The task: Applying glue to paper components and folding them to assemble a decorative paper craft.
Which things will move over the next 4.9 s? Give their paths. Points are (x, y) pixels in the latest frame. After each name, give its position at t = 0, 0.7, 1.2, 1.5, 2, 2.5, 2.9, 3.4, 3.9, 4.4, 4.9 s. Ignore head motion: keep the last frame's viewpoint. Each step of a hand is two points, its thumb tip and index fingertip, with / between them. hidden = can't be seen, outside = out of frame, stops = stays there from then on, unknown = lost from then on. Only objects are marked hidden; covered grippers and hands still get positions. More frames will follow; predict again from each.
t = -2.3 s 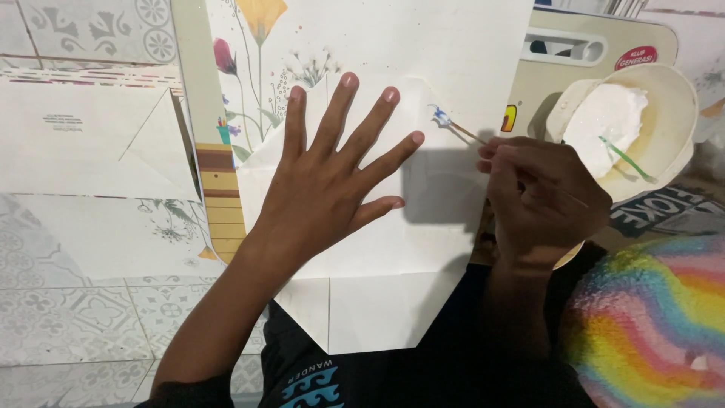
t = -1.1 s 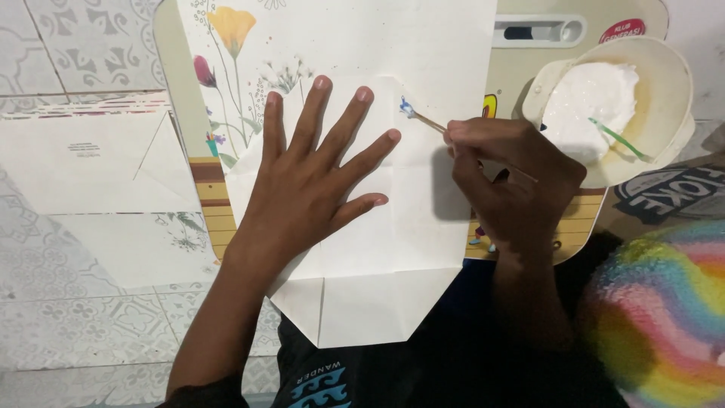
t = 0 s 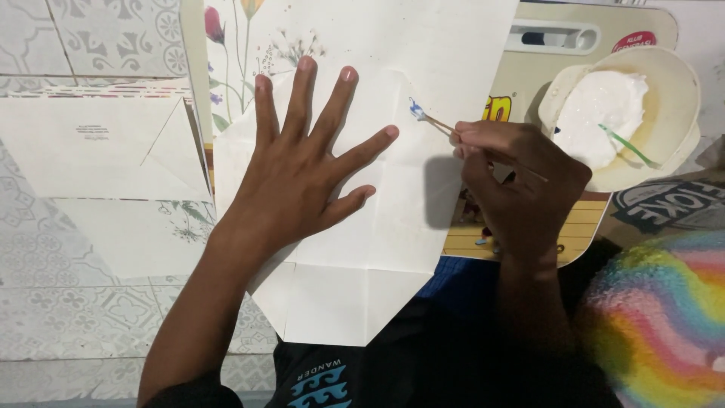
thin wooden glue brush with blue tip: (476, 143) (475, 143) (476, 145) (495, 160) (500, 166) (501, 166) (493, 163) (496, 161) (499, 172) (499, 178) (504, 180)
right hand: (464, 136)/(471, 127) (460, 138)/(472, 131) (464, 143)/(465, 134) (480, 149)/(491, 143) (482, 154)/(492, 156) (481, 153)/(492, 155) (476, 150)/(490, 148) (475, 153)/(489, 146) (478, 166)/(484, 163) (480, 175)/(482, 166) (482, 174)/(483, 167)

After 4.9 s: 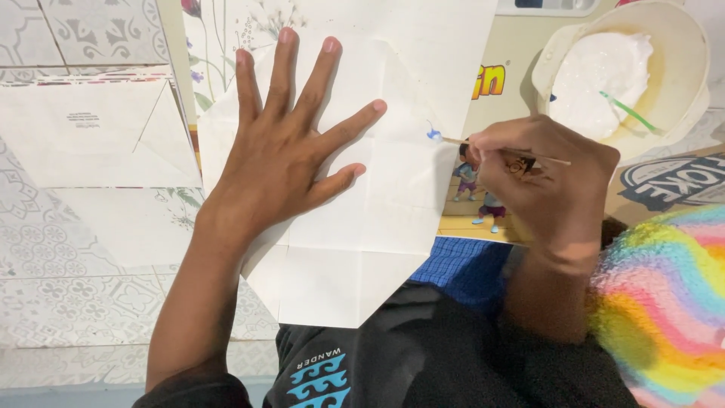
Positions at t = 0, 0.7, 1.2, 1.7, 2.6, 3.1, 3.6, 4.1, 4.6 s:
thin wooden glue brush with blue tip: (500, 148) (506, 151) (507, 153) (488, 132) (480, 134) (464, 121) (464, 125) (446, 106) (453, 109)
right hand: (477, 144)/(477, 136) (482, 148)/(487, 137) (486, 147)/(490, 142) (468, 126)/(470, 113) (464, 131)/(464, 121) (447, 118)/(449, 107) (449, 118)/(448, 110) (438, 109)/(433, 90) (441, 106)/(450, 95)

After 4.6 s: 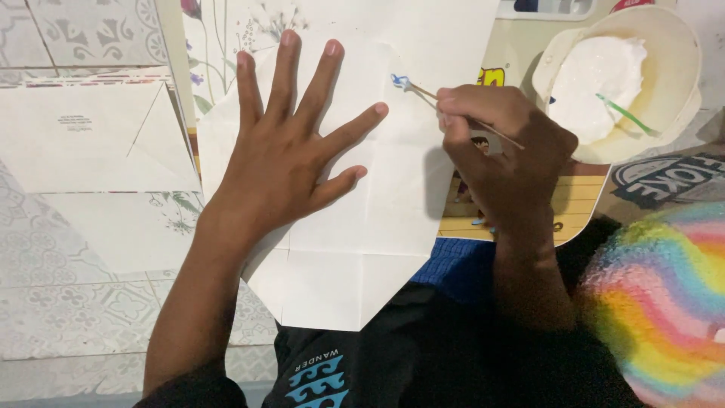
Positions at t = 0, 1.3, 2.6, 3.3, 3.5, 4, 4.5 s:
thin wooden glue brush with blue tip: (459, 113) (484, 136) (668, 116) (653, 115) (645, 113) (669, 98) (403, 132)
white floral paper bag with open bottom flaps: (336, 138) (338, 138) (357, 135) (369, 138) (369, 139) (374, 138) (382, 135)
left hand: (371, 165)/(384, 103) (376, 168)/(385, 106) (390, 174)/(405, 112) (349, 162)/(322, 93) (304, 152)/(276, 101) (309, 158)/(278, 106) (302, 165)/(275, 119)
right hand: (446, 110)/(456, 100) (470, 129)/(485, 122) (658, 97)/(691, 93) (641, 102)/(657, 94) (651, 116)/(669, 104) (712, 134)/(720, 106) (395, 135)/(402, 123)

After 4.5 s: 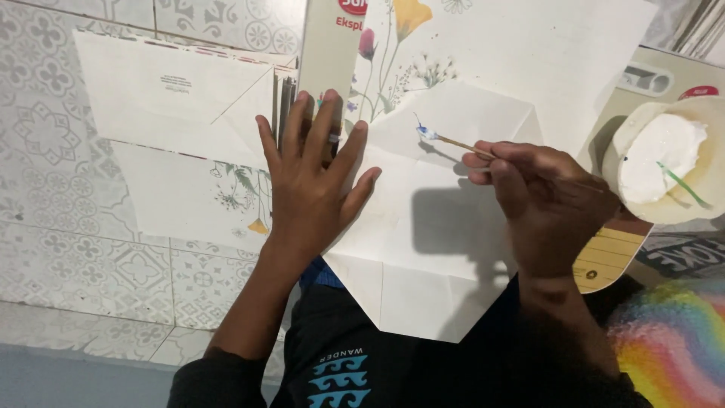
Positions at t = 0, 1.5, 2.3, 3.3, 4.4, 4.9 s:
thin wooden glue brush with blue tip: (498, 159) (440, 166) (425, 171) (441, 169) (445, 161) (453, 158)
right hand: (490, 160)/(500, 151) (435, 165)/(437, 155) (414, 180)/(417, 169) (422, 169)/(427, 160) (429, 163)/(437, 155) (436, 159)/(445, 150)

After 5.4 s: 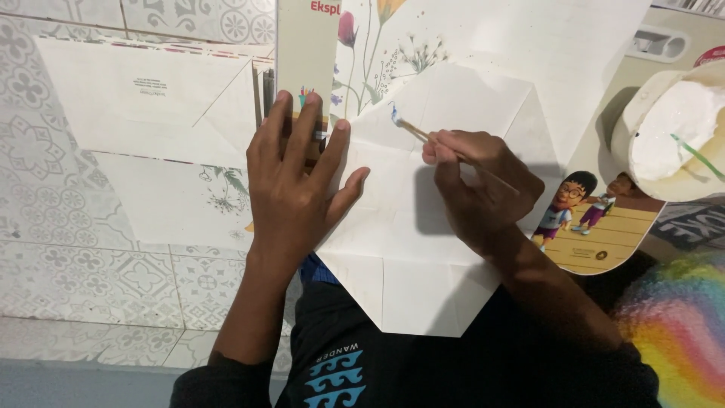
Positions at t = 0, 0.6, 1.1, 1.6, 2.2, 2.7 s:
right hand: (438, 149)/(442, 141) (428, 149)/(441, 136) (429, 147)/(440, 140) (434, 145)/(445, 136) (448, 136)/(457, 129) (425, 151)/(432, 146)

